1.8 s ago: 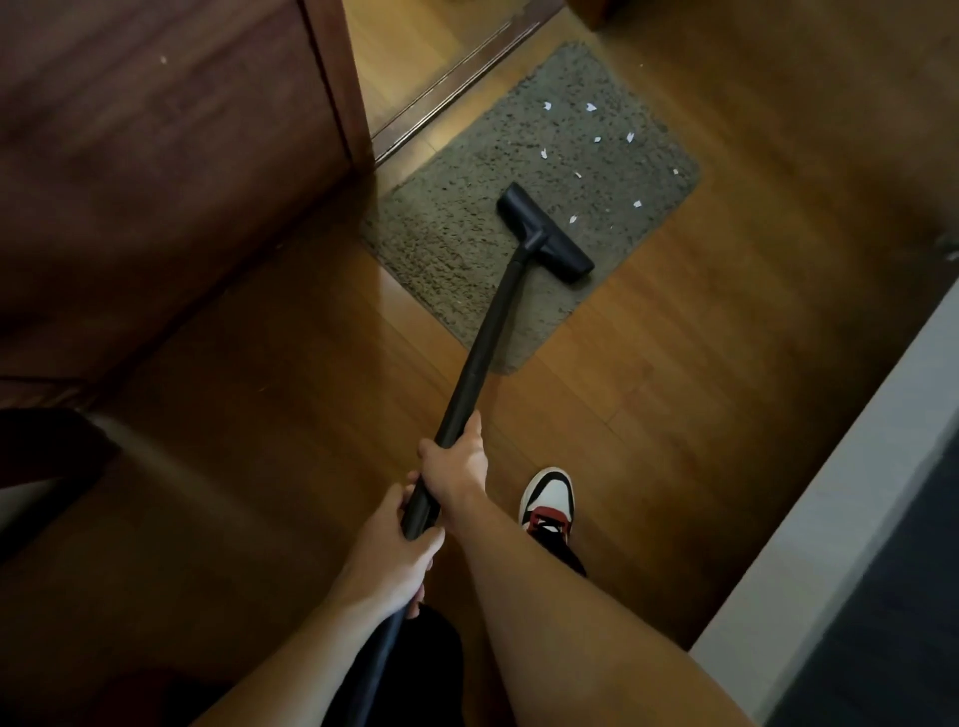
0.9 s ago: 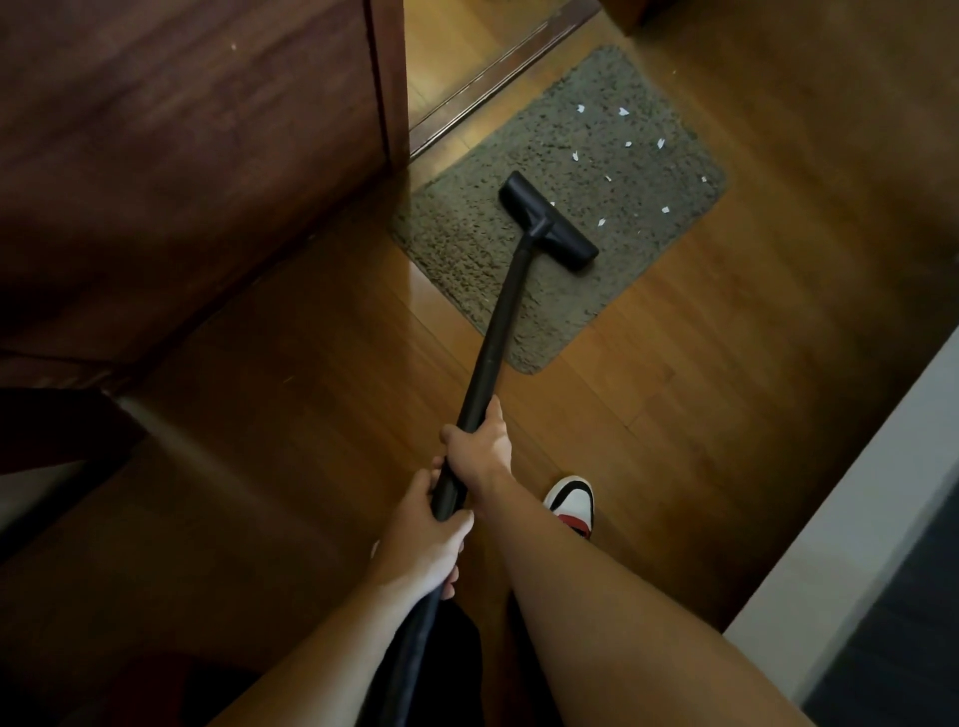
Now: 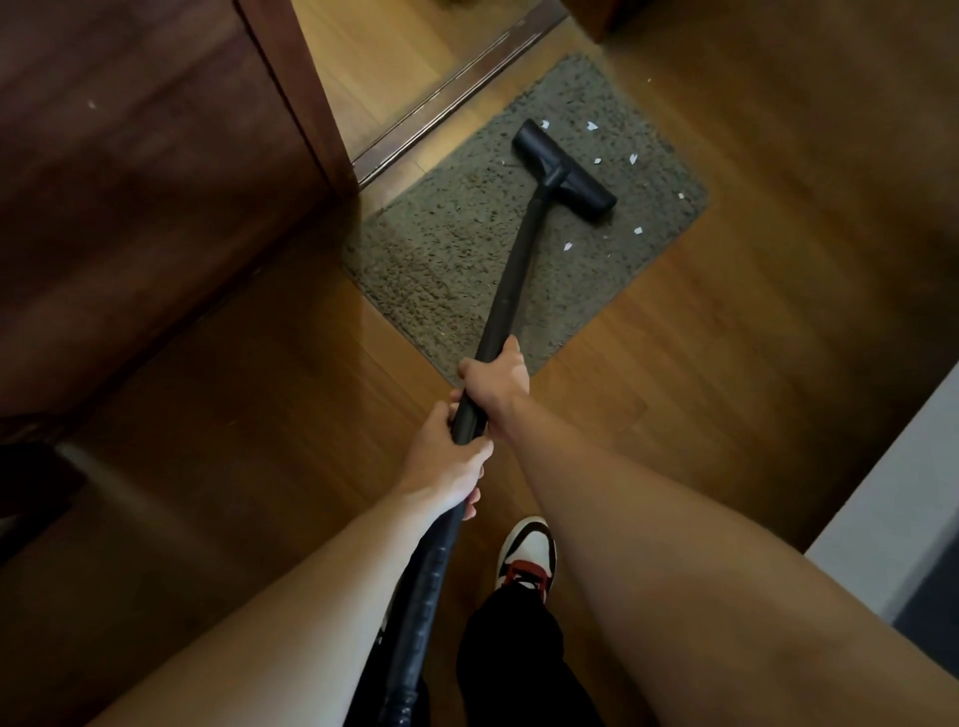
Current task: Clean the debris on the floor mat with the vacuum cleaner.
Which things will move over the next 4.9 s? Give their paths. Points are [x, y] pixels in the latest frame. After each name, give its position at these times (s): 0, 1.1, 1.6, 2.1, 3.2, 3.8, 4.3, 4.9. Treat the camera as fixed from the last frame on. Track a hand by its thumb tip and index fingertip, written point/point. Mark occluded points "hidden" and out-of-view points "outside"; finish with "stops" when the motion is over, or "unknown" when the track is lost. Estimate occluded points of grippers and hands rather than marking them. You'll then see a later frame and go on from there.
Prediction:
black vacuum wand with floor nozzle and hose: [502, 312] [439, 461] [453, 436] [534, 354] [480, 407] [413, 443] [498, 364] [582, 285]
left hand: [493, 434]/[481, 427] [376, 656]/[367, 630] [399, 621]/[394, 632] [499, 516]/[496, 521] [422, 587]/[417, 600] [358, 634]/[349, 650] [467, 524]/[461, 532] [572, 429]/[570, 420]
right hand: [467, 369]/[494, 346] [378, 549]/[437, 499] [395, 522]/[453, 473] [485, 436]/[515, 396] [417, 491]/[470, 447] [354, 531]/[418, 478] [448, 440]/[492, 399] [541, 352]/[567, 325]

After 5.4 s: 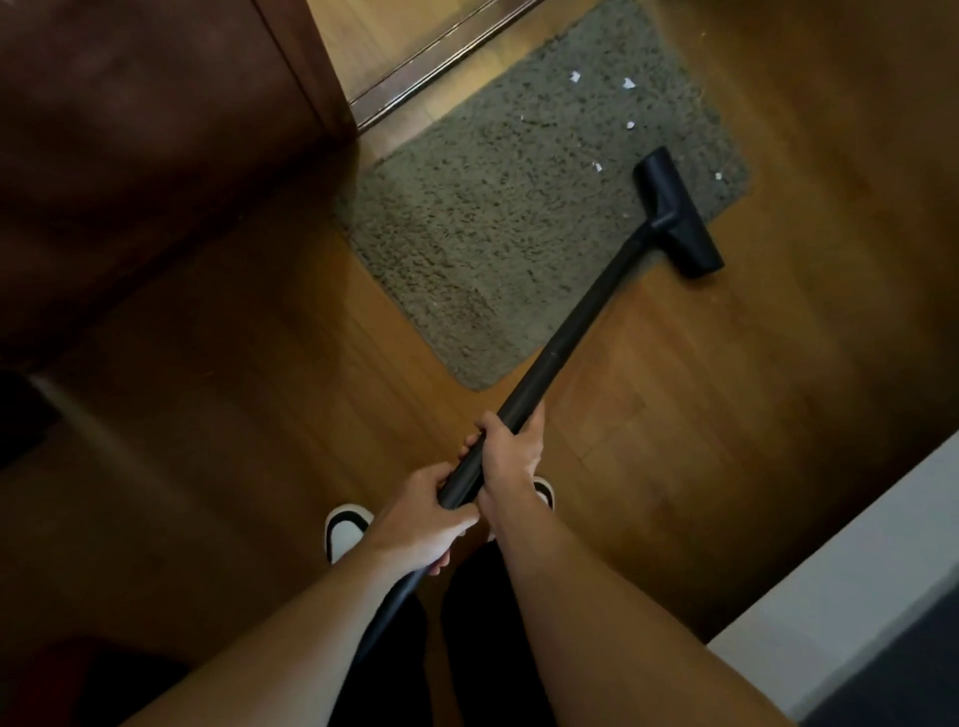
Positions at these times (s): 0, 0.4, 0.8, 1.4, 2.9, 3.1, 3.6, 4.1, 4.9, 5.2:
black vacuum wand with floor nozzle and hose: [559, 348] [470, 376] [438, 383] [574, 305] [476, 348] [436, 371] [459, 351] [553, 267] [578, 252] [505, 321]
left hand: [477, 507]/[471, 505] [383, 563]/[378, 559] [333, 570]/[339, 551] [490, 467]/[477, 472] [397, 539]/[387, 546] [363, 569]/[362, 571] [394, 544]/[390, 553] [499, 440]/[491, 449] [530, 421]/[522, 432] [444, 504]/[438, 512]
right hand: [482, 427]/[532, 393] [389, 468]/[454, 431] [346, 476]/[415, 438] [490, 387]/[541, 359] [397, 442]/[457, 400] [359, 468]/[425, 426] [390, 450]/[444, 405] [485, 362]/[523, 328] [509, 343]/[553, 309] [434, 415]/[485, 374]

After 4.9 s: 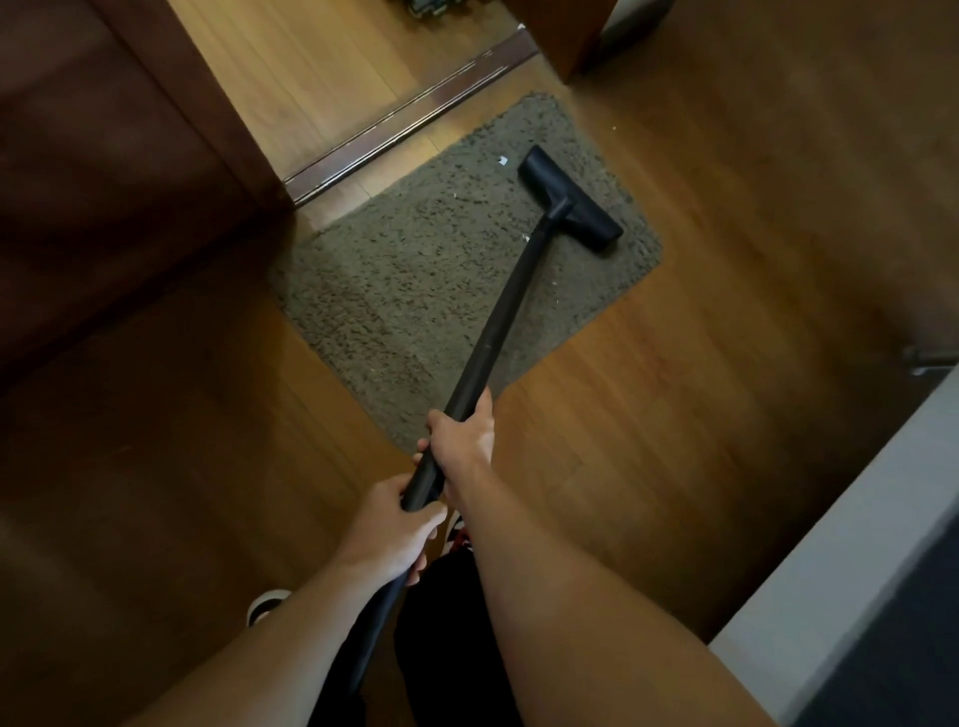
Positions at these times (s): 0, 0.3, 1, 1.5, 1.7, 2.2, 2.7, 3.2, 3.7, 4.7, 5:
black vacuum wand with floor nozzle and hose: [493, 336] [424, 404] [337, 460] [435, 365] [477, 317] [518, 250] [458, 265] [371, 351] [356, 442] [525, 259] [530, 244]
left hand: [447, 505]/[438, 517] [357, 600]/[350, 610] [243, 680]/[240, 687] [368, 559]/[362, 566] [419, 494]/[413, 501] [480, 402]/[468, 420] [424, 427]/[417, 438] [307, 561]/[300, 574] [252, 657]/[246, 672] [493, 414]/[490, 424] [503, 395]/[499, 404]
right hand: [432, 421]/[476, 384] [354, 499]/[410, 451] [266, 555]/[333, 503] [371, 461]/[419, 421] [414, 411]/[457, 377] [461, 333]/[503, 305] [404, 350]/[446, 321] [310, 458]/[371, 411] [281, 537]/[352, 489] [474, 340]/[506, 314] [481, 322]/[512, 300]

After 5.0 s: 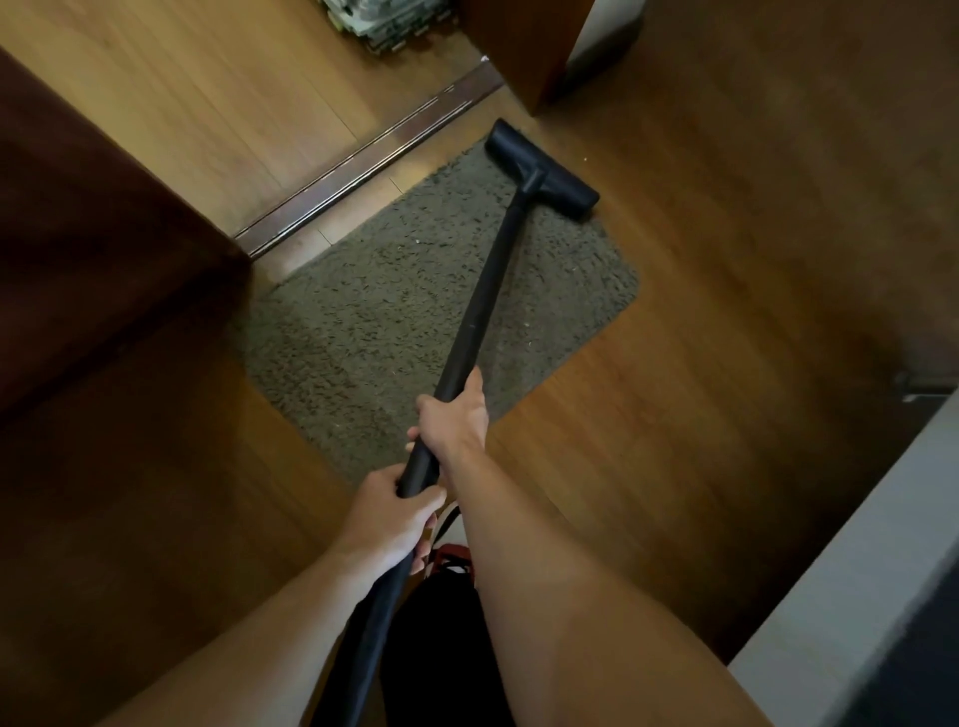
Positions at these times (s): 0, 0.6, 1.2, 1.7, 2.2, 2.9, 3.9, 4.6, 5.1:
black vacuum wand with floor nozzle and hose: [475, 321] [387, 442] [306, 545] [381, 474] [457, 360] [386, 447] [329, 526] [471, 320] [459, 300]
left hand: [442, 496]/[437, 508] [323, 659]/[314, 673] outside [318, 692]/[308, 710] [421, 534]/[413, 552] [313, 665]/[305, 685] outside [448, 491]/[442, 512] [429, 478]/[424, 495]
right hand: [428, 401]/[465, 370] [325, 535]/[384, 483] [231, 652]/[312, 583] [322, 567]/[367, 517] [404, 437]/[443, 404] [319, 537]/[379, 487] [274, 616]/[334, 555] [424, 402]/[456, 371] [414, 385]/[446, 359]

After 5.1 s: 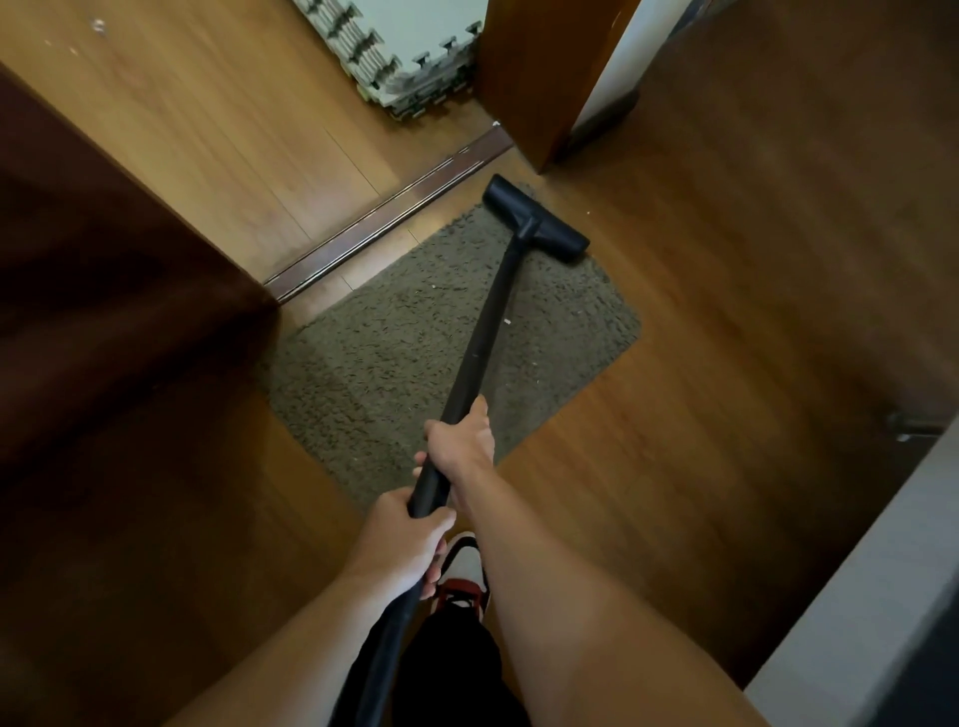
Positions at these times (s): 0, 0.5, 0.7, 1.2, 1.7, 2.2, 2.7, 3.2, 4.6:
black vacuum wand with floor nozzle and hose: [478, 354] [395, 488] [364, 544] [387, 540] [492, 459] [397, 562] outside outside outside
left hand: [451, 518]/[447, 534] [325, 705]/[318, 719] outside outside [442, 630]/[435, 642] outside outside outside outside
right hand: [435, 429]/[463, 403] [334, 575]/[385, 527] [298, 635]/[361, 576] [326, 634]/[375, 580] [437, 520]/[466, 494] [326, 648]/[377, 600] outside outside outside

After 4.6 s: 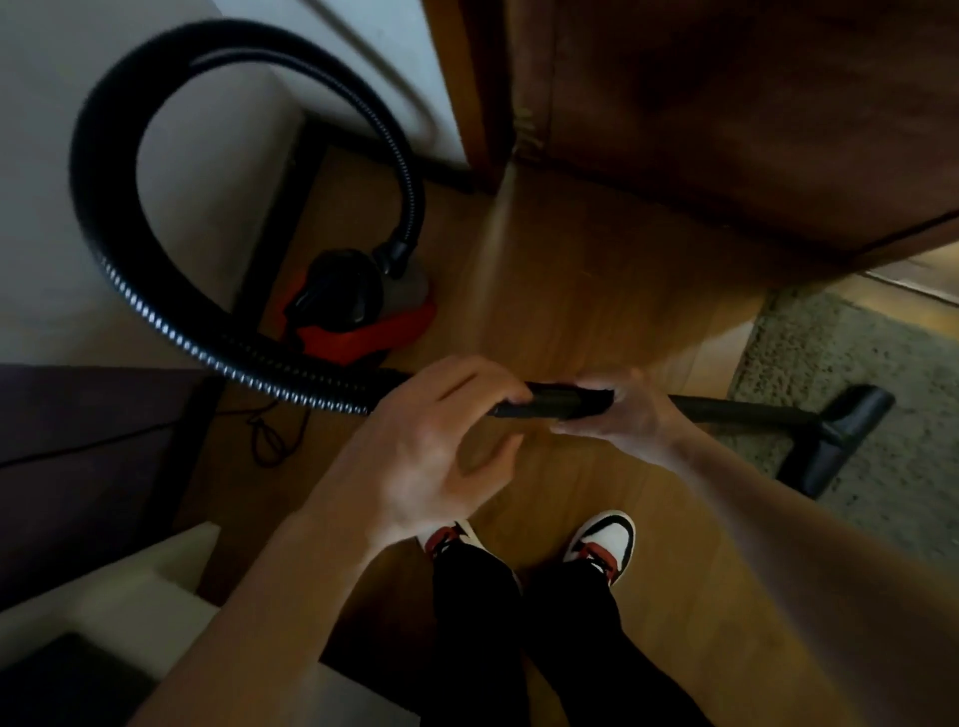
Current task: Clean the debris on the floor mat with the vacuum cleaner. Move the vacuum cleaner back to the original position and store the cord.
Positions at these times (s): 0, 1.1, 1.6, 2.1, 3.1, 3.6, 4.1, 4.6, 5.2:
black vacuum wand with floor nozzle and hose: [599, 402] [287, 287] [283, 276] [276, 281] [59, 338] outside outside outside outside
left hand: [516, 433]/[519, 398] [267, 389]/[253, 369] [350, 350]/[284, 329] [335, 352]/[283, 331] [37, 466]/[33, 454] outside outside outside outside
right hand: [555, 431]/[544, 396] [249, 282]/[249, 256] [251, 283]/[247, 249] [239, 284]/[232, 256] [54, 365]/[24, 346] outside outside outside outside

